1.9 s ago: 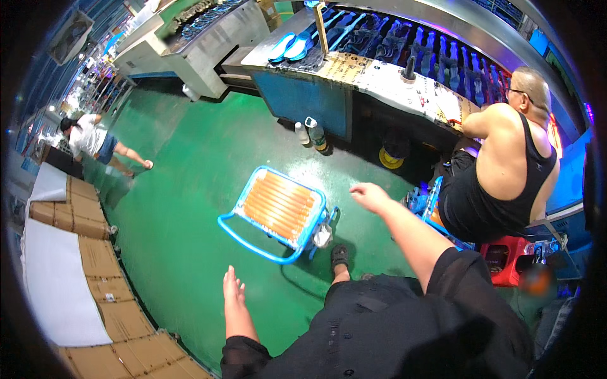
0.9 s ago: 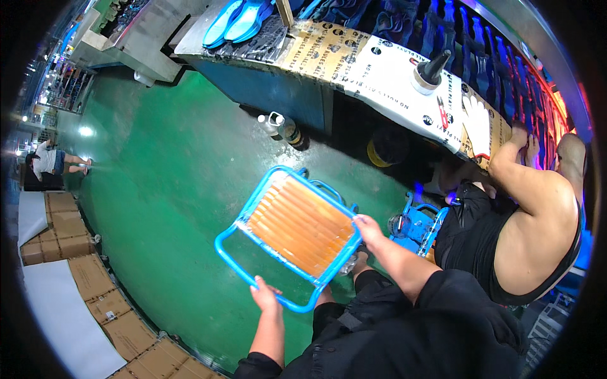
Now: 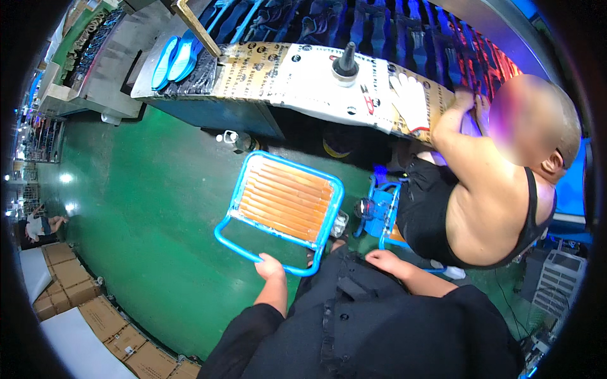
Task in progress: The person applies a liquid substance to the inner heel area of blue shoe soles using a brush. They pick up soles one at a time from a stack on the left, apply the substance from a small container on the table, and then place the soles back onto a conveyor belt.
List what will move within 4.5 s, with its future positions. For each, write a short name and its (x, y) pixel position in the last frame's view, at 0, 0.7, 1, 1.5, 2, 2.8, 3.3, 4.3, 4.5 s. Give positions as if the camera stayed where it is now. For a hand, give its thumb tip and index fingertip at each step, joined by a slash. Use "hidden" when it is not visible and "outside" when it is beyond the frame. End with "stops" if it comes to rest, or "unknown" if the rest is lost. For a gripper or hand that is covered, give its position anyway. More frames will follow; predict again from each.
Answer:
blue chair with orange slatted seat: (285, 201) (283, 201) (281, 200) (277, 202) (275, 200) (256, 200) hidden hidden hidden
left hand: (260, 253)/(262, 256) (257, 248)/(262, 260) (254, 247)/(258, 258) (256, 251)/(261, 260) (257, 248)/(262, 258) (242, 238)/(236, 241) (202, 148)/(197, 145) outside outside
right hand: (366, 260)/(366, 260) (433, 285)/(430, 283) (430, 302)/(426, 300) (430, 279)/(427, 278) (464, 218)/(462, 217) (474, 180)/(471, 181) (480, 187)/(478, 187) outside outside

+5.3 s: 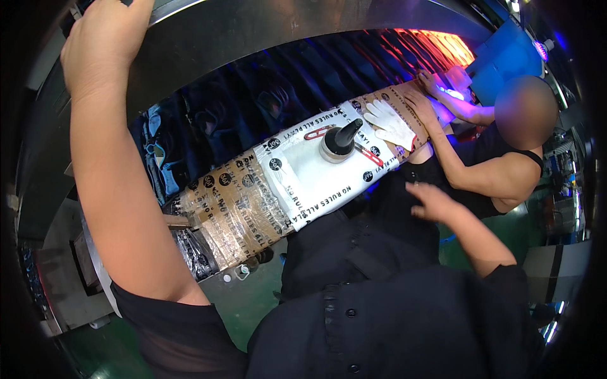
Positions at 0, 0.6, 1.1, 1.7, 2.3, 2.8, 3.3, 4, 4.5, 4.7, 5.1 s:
black conical cap: (342, 138) (342, 138) (342, 138) (343, 137) (346, 116) (348, 93) (350, 110) stops
stack of blue shoe soles: (143, 252) (143, 252) (143, 252) (143, 252) (143, 252) (143, 252) (143, 252) (143, 252) (143, 252) (143, 252) (150, 263)
blue shoe sole with black tip: hidden hidden hidden hidden hidden hidden hidden hidden (137, 248) (137, 248) (151, 263)
left hand: outside (274, 170)/(275, 154) (339, 157)/(314, 123) (349, 147)/(341, 129) (343, 114)/(328, 106) (334, 88)/(324, 83) (352, 121)/(345, 100) (254, 282)/(253, 279) (173, 316)/(181, 317) (156, 290)/(167, 291) (169, 292)/(169, 286)
right hand: (415, 212)/(408, 187) (396, 238)/(395, 236) (390, 196)/(384, 183) (348, 167)/(346, 137) (344, 157)/(343, 128) (332, 143)/(334, 139) (357, 138)/(352, 137) (351, 137)/(348, 137) (357, 135)/(353, 134) (364, 136)/(360, 134) (373, 127)/(366, 133)

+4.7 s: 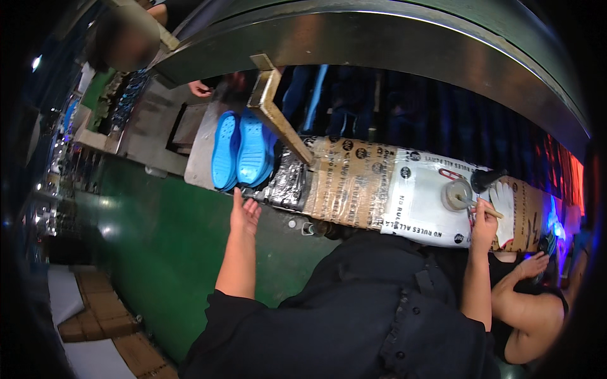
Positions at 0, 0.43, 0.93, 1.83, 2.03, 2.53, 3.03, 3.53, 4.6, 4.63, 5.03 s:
wooden-handled brush: (483, 208) (485, 207) (482, 206) (486, 208) (486, 208) (485, 206) (482, 206) (480, 205) (484, 205) (483, 204) (465, 186)
stack of blue shoe soles: (255, 148) (251, 168) (321, 225) (371, 188) stops
stack of blue shoe soles: (226, 151) (226, 151) (226, 151) (226, 151) (227, 154) (264, 203) (321, 182) (332, 174) stops
blue shoe sole with black tip: (253, 148) (252, 168) (320, 225) (369, 193) (369, 193) (369, 193) (369, 193) (371, 192) (429, 193) stops
blue shoe sole with black tip: (224, 151) (224, 151) (224, 151) (224, 151) (223, 155) (261, 203) (321, 181) (331, 174) stops
left hand: (237, 189)/(243, 197) (244, 199)/(248, 195) (276, 262)/(283, 242) (217, 193)/(222, 198) (222, 182)/(227, 183) (257, 242)/(259, 229) (309, 227)/(309, 215) (343, 214)/(341, 199) (419, 222)/(420, 204) stops
right hand: (480, 204)/(478, 200) (491, 202)/(482, 202) (490, 201)/(481, 203) (494, 203)/(485, 204) (495, 201)/(486, 202) (494, 199)/(485, 202) (490, 201)/(480, 202) (488, 200)/(479, 200) (502, 200)/(486, 198) (500, 198)/(483, 196) (478, 179)/(461, 177)

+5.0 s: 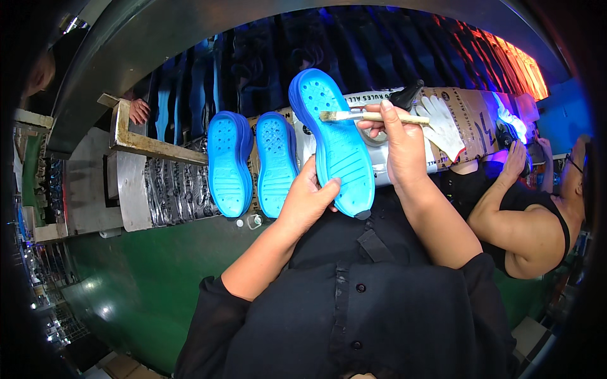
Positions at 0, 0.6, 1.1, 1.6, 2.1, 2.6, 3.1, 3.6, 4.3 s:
wooden-handled brush: (374, 117) (381, 135) (397, 159) (393, 168) (395, 168) (391, 202) (395, 197) (398, 198) (391, 202)
blue shoe sole with black tip: (334, 143) (327, 143) (316, 137) (298, 125) (296, 127) (293, 115) (290, 113) (290, 113) (274, 124)
left hand: (339, 179)/(336, 159) (334, 180)/(328, 159) (326, 170)/(318, 150) (314, 163)/(304, 139) (313, 166)/(302, 142) (315, 170)/(292, 137) (314, 170)/(292, 137) (316, 174)/(291, 141) (316, 175)/(301, 156)
right hand: (386, 103)/(367, 109) (380, 129)/(372, 124) (400, 155)/(389, 150) (403, 166)/(387, 160) (412, 160)/(392, 161) (388, 209)/(386, 200) (394, 202)/(392, 196) (392, 205)/(392, 196) (385, 206)/(383, 199)

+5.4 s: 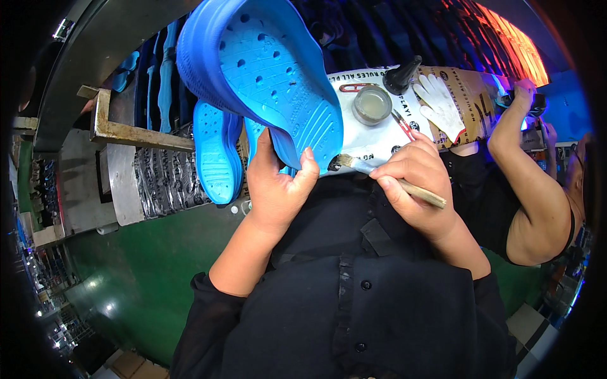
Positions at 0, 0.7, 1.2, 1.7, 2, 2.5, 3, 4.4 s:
wooden-handled brush: (391, 180) (390, 189) (417, 179) (450, 157) (452, 157) (459, 165) (464, 167) (429, 144)
blue shoe sole with black tip: (270, 87) (255, 102) (248, 93) (277, 105) (300, 117) (328, 120) (460, 81) hidden
left hand: (308, 154)/(280, 118) (308, 159)/(290, 135) (303, 150)/(273, 122) (290, 128)/(288, 115) (300, 133)/(302, 132) (318, 187)/(297, 126) (492, 186)/(412, 84) (214, 180)/(205, 172)
right hand: (385, 180)/(384, 178) (383, 193)/(381, 188) (416, 173)/(410, 175) (464, 150)/(443, 148) (467, 150)/(446, 147) (470, 158)/(449, 155) (472, 161)/(457, 160) (444, 136)/(426, 139)

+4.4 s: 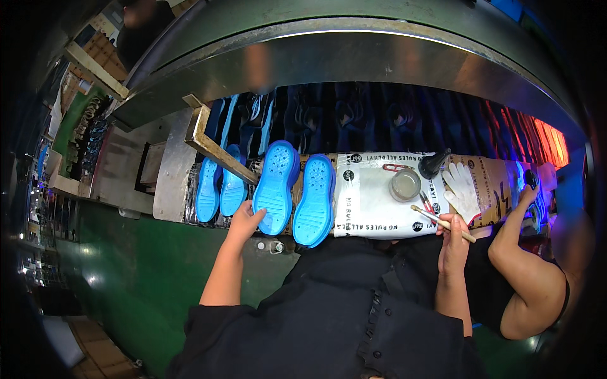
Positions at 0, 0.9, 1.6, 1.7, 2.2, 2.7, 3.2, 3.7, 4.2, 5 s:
wooden-handled brush: (443, 223) (415, 247) (422, 245) (421, 246) (414, 246) (418, 247) (425, 246) (418, 245) (411, 249) (473, 262)
blue shoe sole with black tip: (275, 188) (339, 150) (341, 153) (340, 152) (333, 150) (330, 147) (334, 146) (340, 147) (329, 149) (512, 163)
left hand: (264, 211)/(256, 202) (355, 218)/(352, 205) (354, 222)/(352, 210) (354, 222)/(353, 211) (354, 217)/(352, 205) (356, 215)/(352, 202) (356, 215)/(350, 198) (356, 217)/(353, 203) (355, 219)/(355, 209) (485, 218)/(480, 181)
right hand: (456, 217)/(442, 219) (411, 247)/(408, 246) (416, 242)/(414, 242) (417, 243)/(415, 241) (414, 244)/(408, 246) (417, 242)/(411, 244) (425, 239)/(418, 244) (421, 239)/(415, 243) (411, 248)/(406, 248) (473, 244)/(460, 248)

